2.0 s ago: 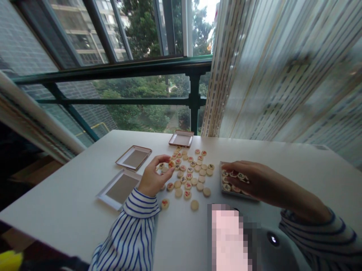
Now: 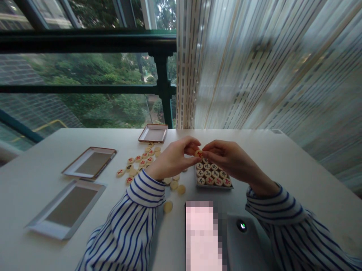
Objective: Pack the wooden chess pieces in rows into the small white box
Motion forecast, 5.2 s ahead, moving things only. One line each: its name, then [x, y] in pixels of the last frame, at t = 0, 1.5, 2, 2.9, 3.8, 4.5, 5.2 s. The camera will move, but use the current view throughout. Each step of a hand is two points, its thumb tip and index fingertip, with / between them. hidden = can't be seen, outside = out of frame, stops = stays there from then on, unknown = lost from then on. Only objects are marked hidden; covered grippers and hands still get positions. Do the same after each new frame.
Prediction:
round wooden chess piece with red character: [199, 154] [200, 155] [202, 169] [201, 176] [201, 177] hidden hidden
left hand: [202, 160]/[201, 147] [200, 153]/[198, 153] [190, 150]/[187, 145] [189, 154]/[186, 149] [189, 155]/[187, 150] [177, 157]/[177, 156] [167, 213]/[173, 199]
right hand: [202, 153]/[202, 155] [202, 160]/[199, 155] [205, 170]/[205, 170] [202, 182]/[203, 181] [203, 183]/[203, 183] [196, 172]/[194, 171] [188, 185]/[186, 185]

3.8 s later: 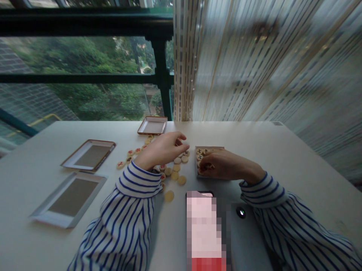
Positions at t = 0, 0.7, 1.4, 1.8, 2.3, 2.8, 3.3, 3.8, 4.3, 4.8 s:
round wooden chess piece with red character: [169, 196] [169, 196] [168, 196] [169, 193] [167, 180] [168, 182] [169, 182] [171, 179] [186, 163] [201, 147]
left hand: [189, 146]/[187, 141] [178, 148]/[178, 148] [168, 202]/[174, 189] [169, 198]/[173, 189] [168, 182]/[169, 175] [165, 179]/[170, 175] [166, 178]/[170, 176] [175, 184]/[172, 175] [188, 157]/[182, 155] [203, 143]/[202, 144]
right hand: [203, 173]/[204, 174] [197, 163]/[195, 163] [189, 176]/[187, 175] [188, 177]/[187, 177] [184, 177]/[182, 177] [177, 186]/[171, 181] [176, 189]/[173, 182] [181, 185]/[177, 180] [204, 160]/[197, 158] [207, 151]/[200, 143]

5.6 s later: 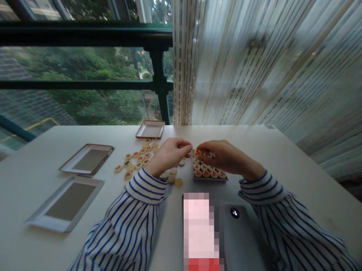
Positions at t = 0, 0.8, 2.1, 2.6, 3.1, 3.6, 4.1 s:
round wooden chess piece with red character: [197, 153] [199, 162] [197, 165] stops
left hand: [195, 147]/[194, 149] [186, 148]/[184, 150] [185, 149]/[183, 148] [184, 148]/[183, 147] [182, 146]/[181, 147] [180, 144]/[179, 145] [169, 137]/[171, 138]
right hand: [199, 157]/[197, 153] [199, 165]/[200, 165] [200, 166]/[199, 168] [200, 166]/[198, 168] [203, 152]/[204, 154] [204, 148]/[204, 151] [204, 145]/[203, 147]

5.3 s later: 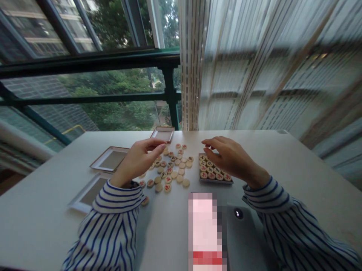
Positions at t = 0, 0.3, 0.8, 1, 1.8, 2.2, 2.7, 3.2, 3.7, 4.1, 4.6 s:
round wooden chess piece with red character: [145, 201] [145, 201] [145, 201] [145, 201] [143, 200] [146, 200] [145, 197] [159, 182] [177, 166] [187, 151] [202, 148]
left hand: [168, 146]/[169, 145] [154, 155]/[155, 155] [145, 161]/[146, 160] [144, 164]/[146, 164] [146, 203]/[146, 194] [149, 203]/[146, 197] [147, 199]/[147, 191] [163, 186]/[162, 176] [182, 172]/[181, 162] [193, 155]/[191, 148] [206, 149]/[205, 145]
right hand: [207, 149]/[202, 143] [201, 155]/[197, 150] [194, 165]/[190, 162] [191, 169]/[187, 165] [174, 191]/[169, 187] [172, 202]/[167, 197] [177, 202]/[172, 197] [189, 186]/[183, 179] [202, 168]/[196, 160] [211, 158]/[205, 153] [215, 151]/[210, 148]

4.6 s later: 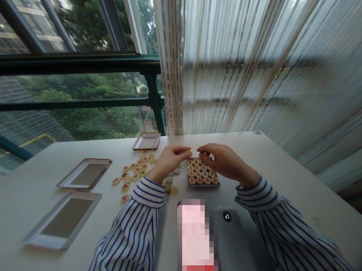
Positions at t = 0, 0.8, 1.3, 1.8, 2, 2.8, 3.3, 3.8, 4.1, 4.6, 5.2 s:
round wooden chess piece with red character: [189, 153] [195, 160] [196, 162] [199, 167] [198, 170] [199, 171] stops
left hand: [193, 154]/[192, 150] [194, 157]/[196, 158] [192, 158]/[194, 159] [185, 161]/[186, 164] [185, 162]/[186, 165] [185, 162]/[185, 164] [184, 162]/[183, 164] [182, 161]/[182, 162] [182, 160]/[182, 162] [179, 157]/[179, 159] [169, 152]/[169, 154]
right hand: [202, 155]/[196, 152] [196, 162]/[194, 158] [197, 164]/[196, 162] [201, 169]/[203, 171] [200, 170]/[203, 174] [201, 173]/[203, 176] [200, 174]/[204, 179] [200, 173]/[203, 178] [201, 174]/[202, 177] [202, 164]/[202, 167] [196, 162]/[197, 166]

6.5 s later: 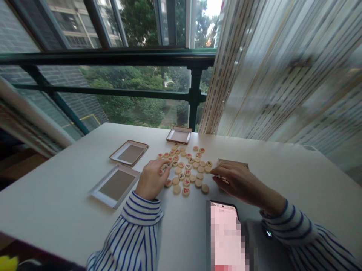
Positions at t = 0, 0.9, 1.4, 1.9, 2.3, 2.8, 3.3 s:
round wooden chess piece: hidden [183, 163] [185, 160] [208, 167] [222, 166] [231, 159] [234, 158]
left hand: [168, 168]/[170, 162] [169, 167]/[171, 161] [172, 166]/[174, 161] [205, 168]/[205, 165] [228, 166]/[223, 163] [235, 159]/[233, 157] [232, 159]/[232, 156]
right hand: [215, 178]/[212, 177] [183, 165]/[182, 164] [188, 163]/[187, 159] [209, 170]/[209, 165] [223, 170]/[222, 163] [233, 164]/[232, 158] [237, 164]/[235, 158]

